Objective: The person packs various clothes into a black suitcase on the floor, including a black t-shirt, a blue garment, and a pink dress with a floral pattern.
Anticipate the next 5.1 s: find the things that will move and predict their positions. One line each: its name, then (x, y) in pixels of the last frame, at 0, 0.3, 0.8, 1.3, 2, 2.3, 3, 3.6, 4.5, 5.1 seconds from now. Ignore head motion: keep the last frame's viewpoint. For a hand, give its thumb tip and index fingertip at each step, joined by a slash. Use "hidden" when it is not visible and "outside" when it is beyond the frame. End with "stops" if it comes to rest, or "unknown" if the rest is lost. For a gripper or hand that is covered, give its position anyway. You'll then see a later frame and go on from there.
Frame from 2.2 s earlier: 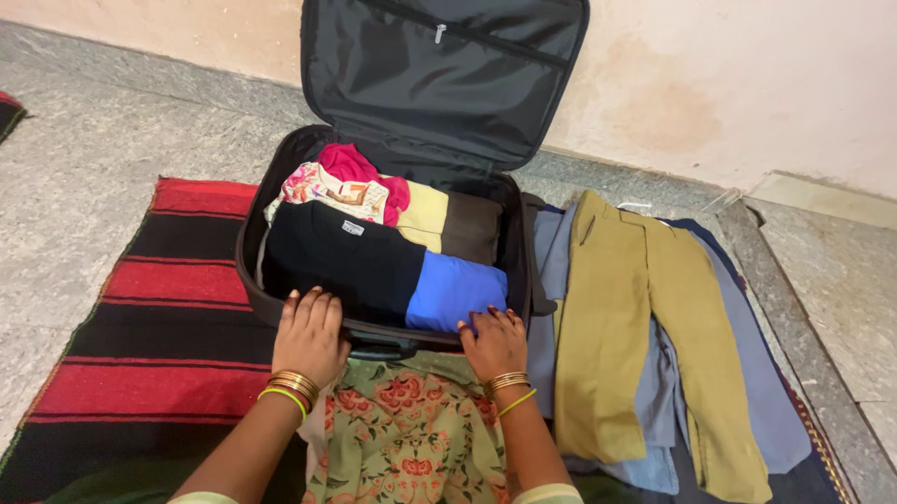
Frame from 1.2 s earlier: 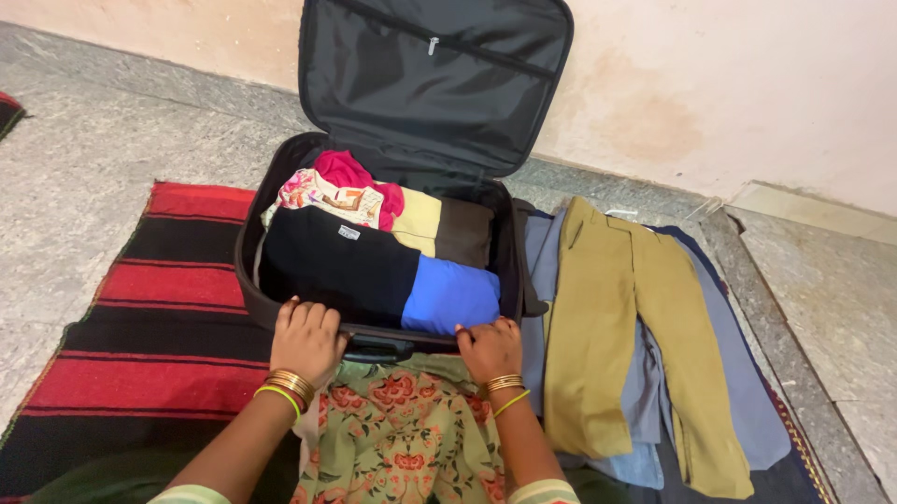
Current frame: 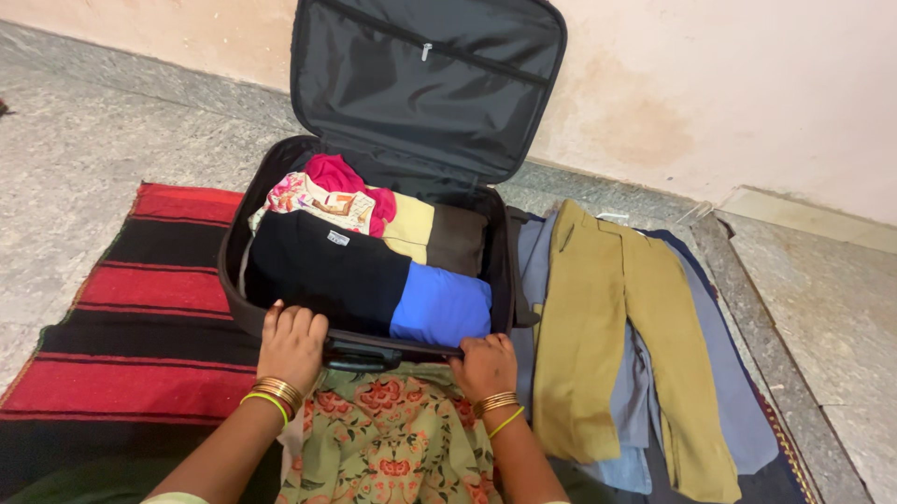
left hand: (315, 334)/(318, 327) (318, 333)/(319, 326) (320, 334)/(321, 327) (322, 338)/(324, 327) (327, 346)/(325, 327) (328, 348)/(324, 330) (353, 331)/(326, 323) (339, 303)/(322, 256) (300, 263)/(254, 238) (303, 268)/(264, 248)
right hand: (451, 357)/(464, 352) (453, 360)/(465, 357) (457, 355)/(468, 352) (454, 358)/(466, 349) (454, 357)/(466, 350) (453, 357)/(465, 347) (445, 340)/(455, 347) (414, 320)/(427, 284) (378, 317)/(394, 286) (378, 309)/(399, 278)

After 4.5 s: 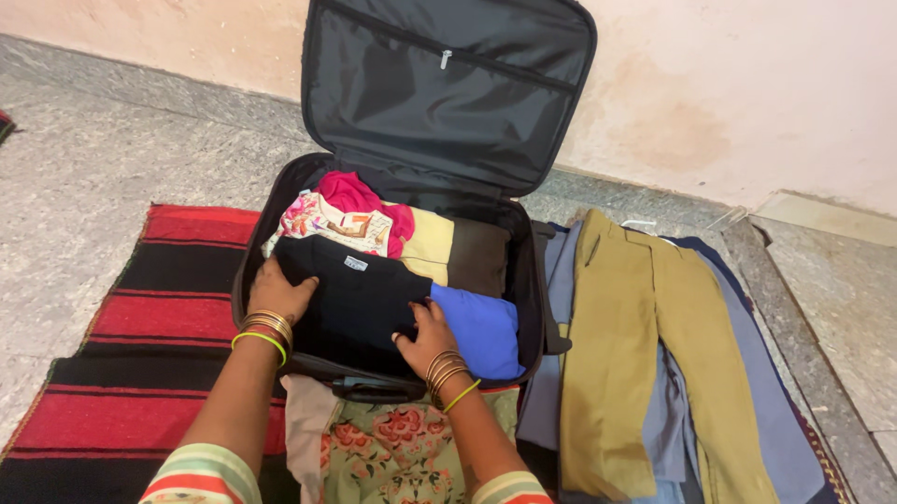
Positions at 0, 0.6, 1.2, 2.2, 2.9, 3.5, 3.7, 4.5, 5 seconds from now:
left hand: (315, 280)/(268, 256) (319, 286)/(278, 266) (316, 286)/(283, 238) (284, 273)/(269, 257) (291, 265)/(288, 262) (292, 262)/(283, 263) (293, 261)/(285, 263) (288, 259)/(280, 260) (321, 341)/(306, 289)
right hand: (398, 337)/(413, 303) (397, 330)/(418, 295) (402, 329)/(414, 325) (396, 323)/(422, 290) (390, 338)/(405, 334) (394, 323)/(417, 317) (398, 331)/(422, 299) (402, 332)/(417, 314) (416, 343)/(421, 316)

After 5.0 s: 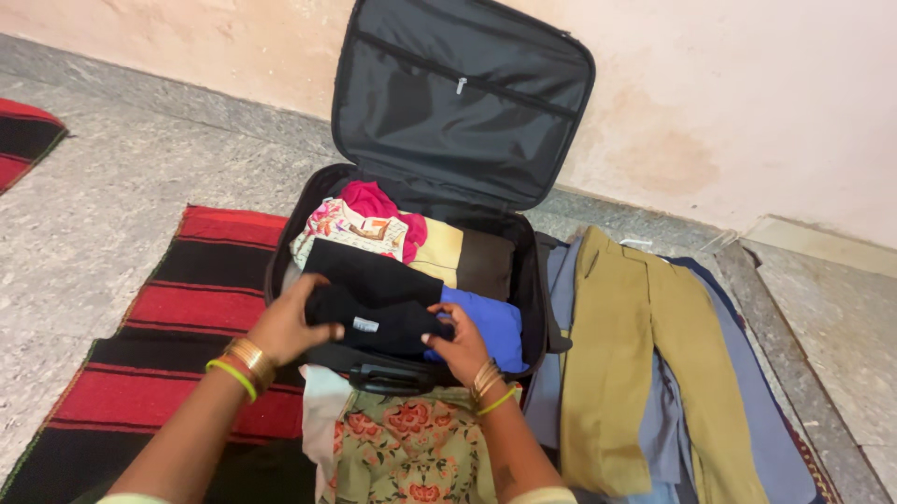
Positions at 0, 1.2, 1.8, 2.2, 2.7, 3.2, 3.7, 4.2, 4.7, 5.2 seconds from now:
black t-shirt: (373, 300) (371, 348) (375, 371) (372, 371) (372, 383) (380, 406) (389, 421) stops
left hand: (338, 331)/(326, 283) (328, 455)/(348, 396) (326, 464)/(353, 424) (335, 459)/(377, 382) (320, 476)/(368, 406) outside/(380, 438) (360, 503)/(372, 494) outside/(371, 490) (379, 503)/(390, 480) (363, 484)/(369, 438)
right hand: (425, 339)/(431, 314) (448, 441)/(444, 429) (448, 466)/(437, 436) (446, 478)/(437, 462) (439, 475)/(429, 461) (462, 485)/(460, 464) outside/(473, 489) (459, 502)/(455, 486) outside/(457, 485) (470, 426)/(465, 393)

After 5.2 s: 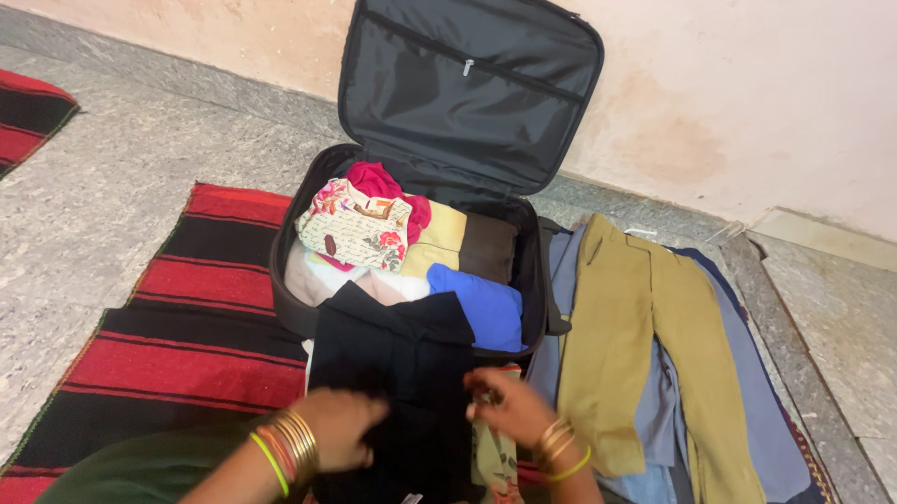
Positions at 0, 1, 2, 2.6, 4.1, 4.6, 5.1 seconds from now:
black t-shirt: (392, 398) (393, 363) (391, 350) (394, 366) stops
left hand: (365, 462)/(371, 419) (353, 273)/(353, 260) (354, 310)/(354, 289) (332, 377)/(371, 353) (360, 452)/(393, 445) (333, 494)/(373, 492) (356, 468)/(372, 479)
right hand: (471, 412)/(466, 380) (482, 293)/(481, 287) (483, 341)/(485, 332) (475, 412)/(484, 376) (465, 458)/(430, 413) (447, 482)/(415, 467) (464, 476)/(434, 472)

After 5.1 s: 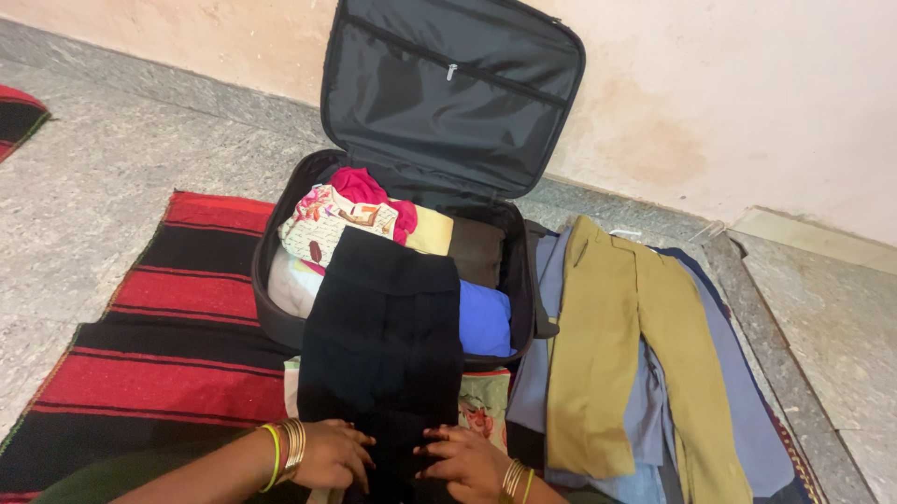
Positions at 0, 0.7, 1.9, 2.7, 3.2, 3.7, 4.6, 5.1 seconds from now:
black t-shirt: (383, 367) (386, 339) (389, 346) (410, 401) (429, 418) (448, 470) (472, 364) (495, 334)
left hand: (344, 478)/(361, 488) (340, 375)/(354, 378) (349, 422)/(372, 394) outside unknown
right hand: (454, 481)/(424, 478) (447, 407)/(437, 408) (448, 430)/(444, 411) (582, 477)/(550, 466) outside outside (583, 346)/(591, 344) (632, 299)/(613, 319)

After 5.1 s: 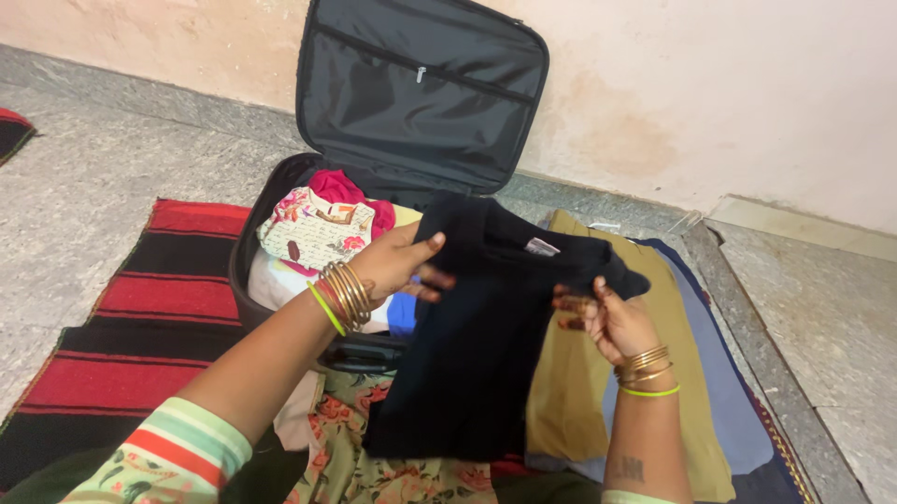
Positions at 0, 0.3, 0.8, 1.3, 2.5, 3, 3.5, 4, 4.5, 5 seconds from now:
black t-shirt: (474, 322) (508, 283) (692, 298) (684, 358) (627, 344) (651, 329) (645, 329) (647, 316) stops
left hand: (443, 238)/(455, 239) (470, 237)/(480, 222) (615, 321)/(651, 257) (623, 293)/(636, 290) (572, 253)/(562, 210) (552, 360)/(551, 355) (528, 384)/(527, 386) (484, 391)/(485, 391) (479, 404)/(478, 403) (469, 417)/(472, 415)
right hand: (601, 280)/(584, 300) (654, 256)/(660, 243) (795, 317)/(808, 287) (871, 285)/(843, 285) (694, 316)/(727, 303) (596, 379)/(630, 373) (591, 380)/(615, 384) (659, 374)/(675, 369) (679, 390)/(688, 382) (683, 400)/(697, 400)

